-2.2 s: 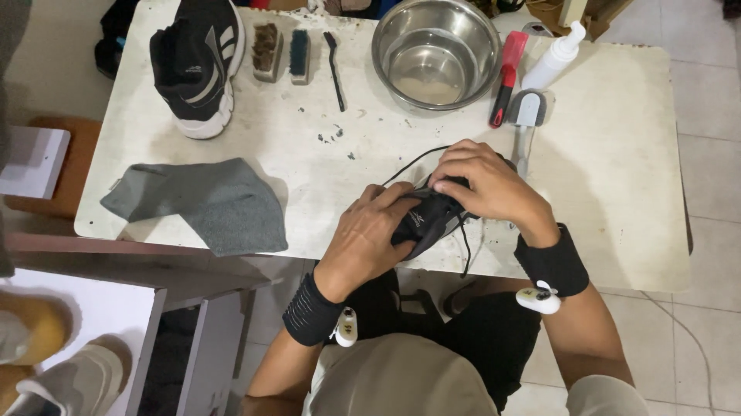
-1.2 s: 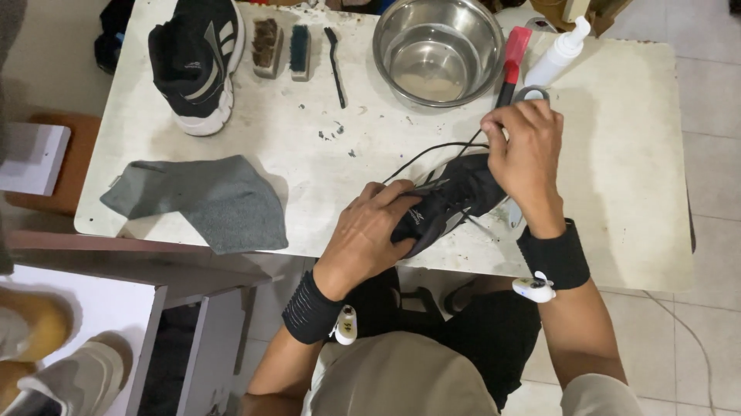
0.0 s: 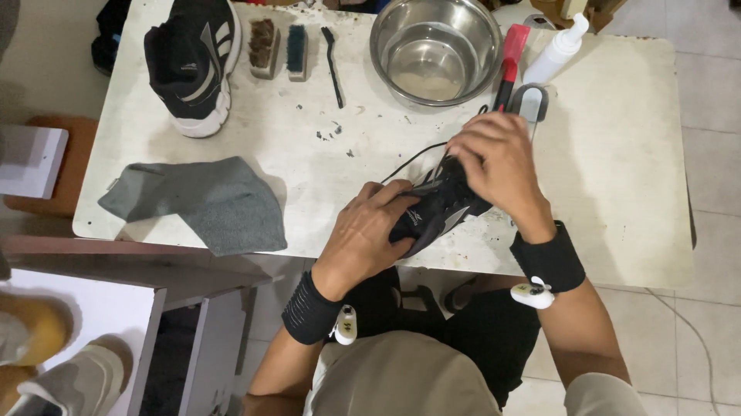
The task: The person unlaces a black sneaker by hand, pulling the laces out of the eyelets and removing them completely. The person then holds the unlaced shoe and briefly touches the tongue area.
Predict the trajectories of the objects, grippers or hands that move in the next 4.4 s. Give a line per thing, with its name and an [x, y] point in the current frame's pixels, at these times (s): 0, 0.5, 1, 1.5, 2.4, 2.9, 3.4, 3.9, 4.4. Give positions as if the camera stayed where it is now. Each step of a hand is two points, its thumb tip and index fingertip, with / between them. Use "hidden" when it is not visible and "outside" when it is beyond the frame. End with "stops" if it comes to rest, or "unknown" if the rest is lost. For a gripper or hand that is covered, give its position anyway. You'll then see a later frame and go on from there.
black shoelace: [440, 157] [453, 149] [457, 150] [458, 150] [451, 154] [455, 154] [456, 153] [455, 152] [450, 154]
left hand: [405, 242]/[413, 203] [405, 244]/[412, 200] [406, 245]/[414, 201] [406, 247]/[415, 201] [415, 252]/[412, 196] [438, 254]/[417, 217] [430, 253]/[412, 200] [427, 246]/[414, 199] [427, 248]/[412, 199]
right hand: [451, 150]/[451, 151] [458, 194]/[458, 192] [451, 209]/[451, 206] [457, 204]/[454, 207] [464, 225]/[462, 227] [455, 216]/[454, 216] [465, 224]/[468, 220] [471, 228]/[474, 221] [468, 243]/[472, 247]

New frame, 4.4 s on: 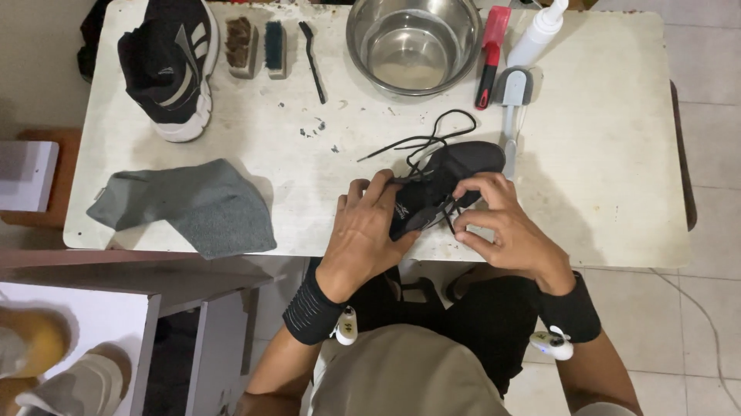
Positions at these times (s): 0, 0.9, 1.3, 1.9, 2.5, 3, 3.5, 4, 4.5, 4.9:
black sneaker: [440, 186] [440, 185] [442, 186] [441, 186] [441, 185] [441, 185] [441, 185] [430, 190] [425, 191] [424, 193]
black shoelace: [432, 143] [417, 146] [415, 148] [414, 147] stops
right hand: [455, 232]/[459, 236] [438, 222]/[449, 208] [454, 252]/[470, 257] [455, 254]/[475, 266] [446, 225]/[460, 235] [452, 227]/[459, 220] [476, 214]/[490, 227] [441, 178]/[442, 178] [440, 169]/[446, 172] [429, 169]/[428, 172]

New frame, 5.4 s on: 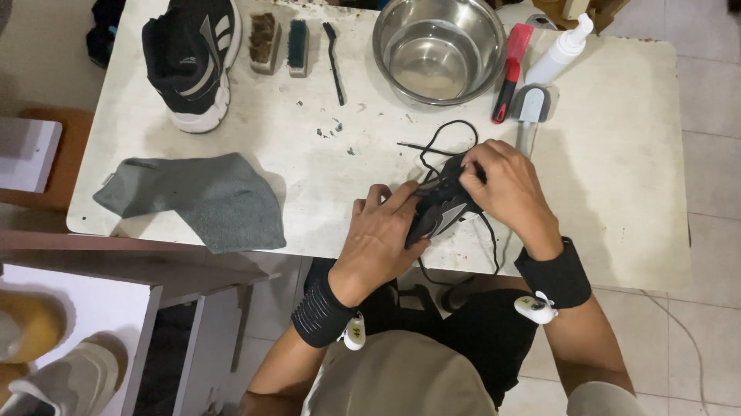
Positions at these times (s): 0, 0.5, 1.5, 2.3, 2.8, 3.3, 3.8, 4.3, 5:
black shoelace: [428, 154] [428, 154] [443, 160] [451, 156] [436, 159] [437, 154] [456, 143] [467, 135] [469, 138]
right hand: [467, 168]/[468, 169] [462, 161]/[463, 164] [473, 160]/[466, 137] [502, 128]/[511, 131] [441, 180]/[449, 179] [458, 169]/[454, 142] [506, 129]/[506, 133] [460, 203]/[458, 198] [478, 192]/[476, 196]

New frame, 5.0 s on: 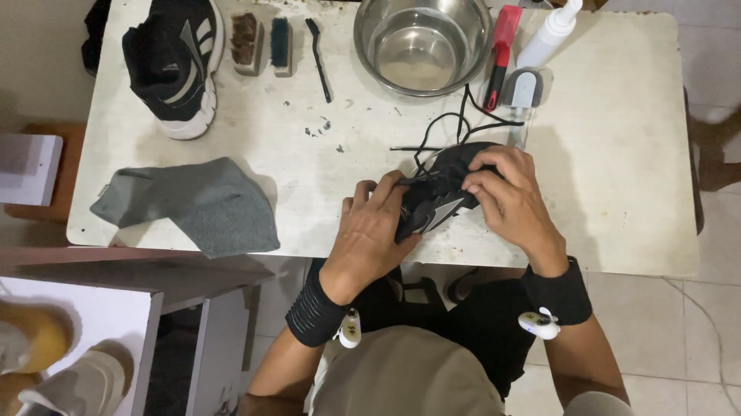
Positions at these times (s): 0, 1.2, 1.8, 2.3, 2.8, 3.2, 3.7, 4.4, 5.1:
black shoelace: [456, 128] [454, 131] [446, 131] [445, 131] [447, 136] [463, 143] [453, 135] [486, 165] [473, 147]
right hand: [469, 184]/[467, 188] [472, 214]/[477, 206] [492, 208]/[495, 206] [483, 211]/[488, 212] [458, 209]/[469, 196] [532, 188]/[539, 192] [455, 204]/[459, 200] [564, 166]/[564, 166] [508, 190]/[514, 196]

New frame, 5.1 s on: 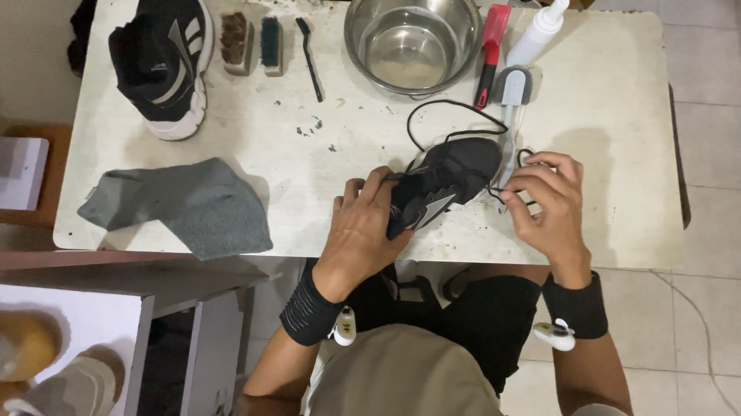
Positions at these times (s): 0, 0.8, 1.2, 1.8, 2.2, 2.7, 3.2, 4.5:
black shoelace: [463, 144] [434, 124] [428, 128] [425, 128] [425, 127] [426, 133] [427, 136] [448, 195]
right hand: [499, 186]/[505, 192] [454, 166]/[457, 166] [447, 167]/[438, 165] [441, 165]/[442, 168] [447, 160]/[449, 162] [464, 177]/[462, 175] [450, 173]/[445, 169] [441, 158]/[430, 139]

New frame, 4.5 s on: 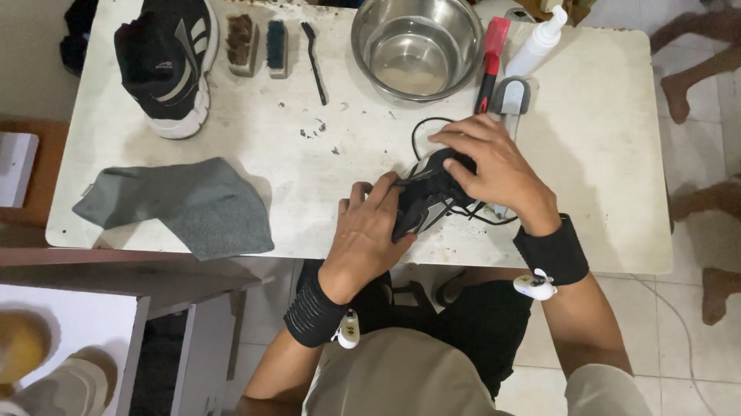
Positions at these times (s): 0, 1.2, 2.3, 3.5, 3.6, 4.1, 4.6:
black shoelace: [452, 199] [457, 208] [453, 202] [459, 128] [459, 125] [463, 126] [470, 128]
right hand: [446, 162]/[435, 144] [451, 159]/[443, 145] [440, 167]/[427, 164] [523, 96]/[516, 102] [532, 96]/[529, 103] [476, 178]/[481, 179] [453, 189]/[456, 192]

